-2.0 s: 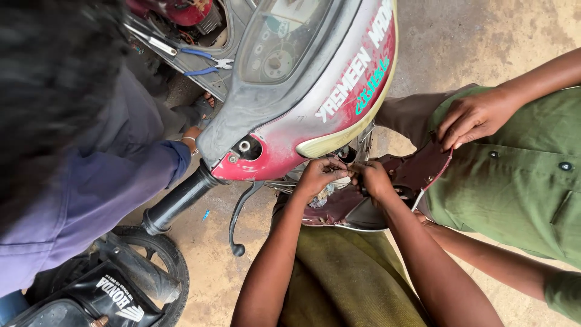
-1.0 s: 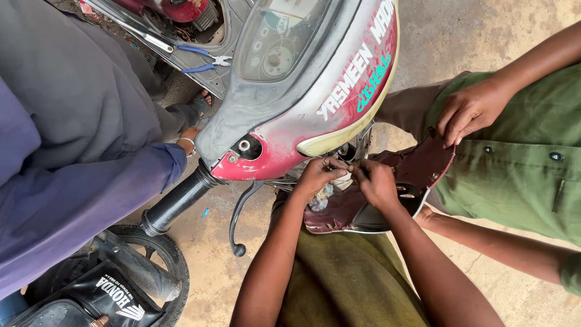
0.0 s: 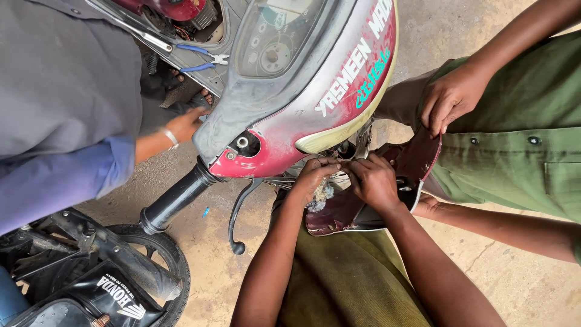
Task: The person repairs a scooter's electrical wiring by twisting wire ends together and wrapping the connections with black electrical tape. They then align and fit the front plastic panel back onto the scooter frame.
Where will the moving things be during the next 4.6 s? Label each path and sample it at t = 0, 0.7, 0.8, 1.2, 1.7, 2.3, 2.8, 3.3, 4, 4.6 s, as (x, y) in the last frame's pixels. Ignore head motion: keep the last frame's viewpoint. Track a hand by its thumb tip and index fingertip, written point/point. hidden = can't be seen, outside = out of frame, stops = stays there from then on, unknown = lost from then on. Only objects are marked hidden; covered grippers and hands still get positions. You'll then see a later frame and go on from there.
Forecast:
left hand: (339, 167)/(341, 165) (341, 165)/(343, 163) (340, 166)/(343, 163) (343, 169)/(343, 168) (343, 170)/(344, 166) (337, 176)/(336, 174) (337, 172)/(337, 171) (330, 172)/(330, 171) (332, 168)/(332, 164) (332, 168)/(331, 164)
right hand: (350, 173)/(348, 164) (362, 167)/(354, 150) (355, 175)/(345, 153) (352, 172)/(350, 166) (356, 165)/(353, 178) (350, 179)/(347, 171) (341, 164)/(343, 182) (341, 179)/(336, 166) (341, 168)/(337, 167) (341, 161)/(340, 169)

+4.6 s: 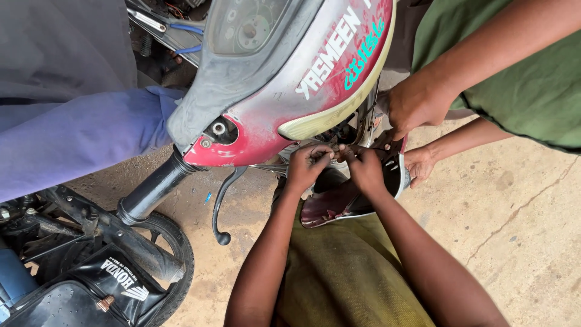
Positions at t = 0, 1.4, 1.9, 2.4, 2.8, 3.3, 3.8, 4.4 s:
thin electrical wire ends: (337, 152) (330, 157) (331, 157) (330, 162) (337, 164) (331, 155) (330, 163) (334, 162)
left hand: (330, 155)/(329, 151) (327, 158)/(327, 158) (329, 159)/(328, 162) (328, 165)/(328, 159) (333, 165)/(329, 161) (328, 158)/(326, 157) (327, 165)/(325, 166) (328, 163)/(327, 161)
right hand: (340, 148)/(339, 157) (337, 168)/(334, 160) (337, 164)/(334, 157) (335, 170)/(338, 163) (342, 159)/(340, 166) (341, 163)/(336, 150) (335, 170)/(336, 163) (341, 165)/(336, 165)

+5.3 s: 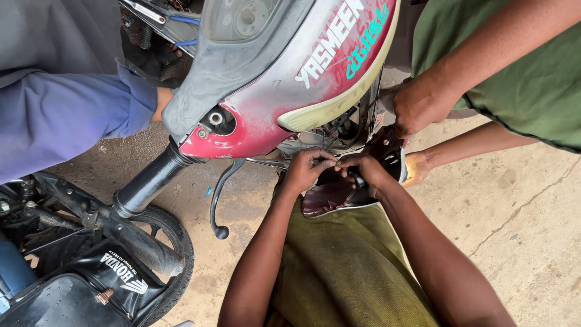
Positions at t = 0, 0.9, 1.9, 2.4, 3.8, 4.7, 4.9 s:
black electrical tape roll: (357, 177) hidden hidden hidden (336, 172) (335, 158) (333, 161)
thin electrical wire ends: (338, 163) (334, 159) (322, 149) (326, 154) stops
left hand: (334, 162)/(333, 159) (331, 161)/(332, 159) (320, 152)/(319, 139) (321, 156)/(321, 149) (325, 157)/(327, 153) stops
right hand: (344, 162)/(339, 169) (340, 168)/(341, 160) (325, 164)/(326, 151) (330, 159)/(326, 153) (321, 182)/(338, 149) (330, 169)/(336, 164) (328, 172)/(334, 167)

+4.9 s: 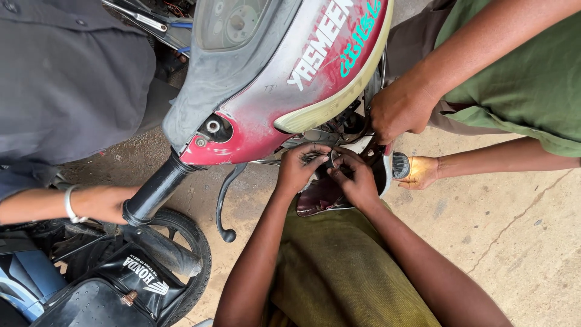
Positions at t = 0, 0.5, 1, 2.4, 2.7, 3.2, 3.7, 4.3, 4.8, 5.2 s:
black electrical tape roll: (334, 159) (330, 165) (327, 166) (325, 161) (324, 164) (327, 143) (331, 143) (329, 150) (323, 149) (327, 158)
left hand: (326, 158)/(328, 150) (322, 162)/(325, 154) (319, 158)/(321, 151) (321, 153)/(318, 151) (312, 153)/(312, 147) (321, 155)/(319, 152) (325, 161)/(325, 158) (325, 157)/(320, 152) (319, 153)/(315, 146) (322, 155)/(320, 150)
right hand: (330, 171)/(336, 166) (328, 174)/(334, 171) (330, 174)/(332, 170) (329, 166)/(325, 164) (334, 162)/(326, 165) (339, 144)/(330, 139) (334, 138)/(335, 146) (331, 140)/(340, 154) (325, 166)/(331, 153) (332, 164)/(331, 160)

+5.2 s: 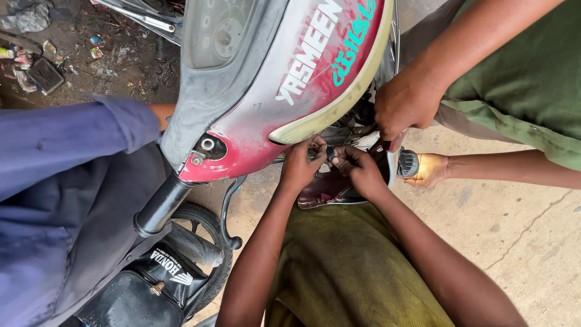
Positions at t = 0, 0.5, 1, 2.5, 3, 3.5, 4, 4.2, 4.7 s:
black electrical tape roll: (329, 154) (334, 144) (322, 151) (331, 156) (339, 155) (318, 165) (317, 169) (323, 164) (327, 168)
left hand: (324, 152)/(321, 146) (325, 155)/(321, 152) (323, 161)/(316, 157) (320, 164)/(317, 151) (333, 167)/(330, 165) (331, 175)/(327, 175) (332, 174)/(324, 177) (331, 175)/(323, 170) (321, 169)/(316, 163)
right hand: (334, 160)/(333, 156) (344, 149)/(335, 139) (334, 151)/(328, 140) (335, 161)/(325, 144) (340, 148)/(336, 139) (328, 153)/(326, 143) (323, 159)/(317, 153) (320, 152)/(320, 152) (337, 171)/(330, 167)

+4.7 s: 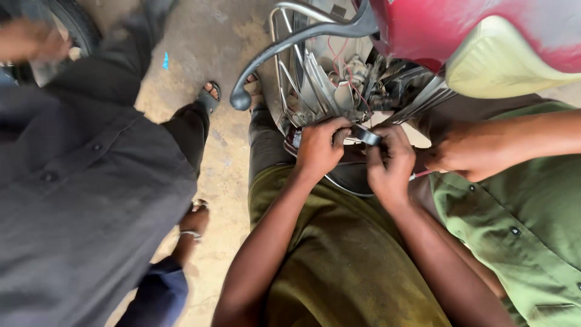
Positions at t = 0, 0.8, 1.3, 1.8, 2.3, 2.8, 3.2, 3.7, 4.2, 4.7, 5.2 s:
black electrical tape roll: (366, 135) (346, 129) (340, 123) (339, 110) (346, 144) (345, 136) (335, 121) (311, 109) (318, 123) (349, 144) (348, 146)
grey-blue wad of rag: hidden hidden (291, 138) (289, 130) (277, 131) (286, 130) (291, 124) (316, 159) (286, 129) (313, 161) (292, 128)
thin electrical wire ends: (354, 129) (336, 127) (337, 129) (337, 130) (337, 132) (340, 129) (341, 132) (328, 127) (337, 128) (346, 129) (347, 129)
left hand: (343, 133)/(347, 124) (335, 132)/(328, 129) (339, 139)/(335, 137) (333, 133)/(334, 128) (331, 138)/(333, 129) (339, 136)/(334, 133) (336, 139)/(331, 133) (319, 126)/(311, 119) (325, 133)/(328, 117) (337, 135)/(344, 133) (345, 131)/(342, 130)
right hand: (371, 145)/(371, 135) (345, 144)/(348, 134) (349, 137)/(347, 114) (343, 119)/(363, 88) (346, 150)/(354, 135) (346, 147)/(350, 138) (344, 138)/(341, 127) (344, 123)/(347, 107) (316, 136)/(320, 109) (348, 161)/(353, 150) (347, 163)/(347, 150)

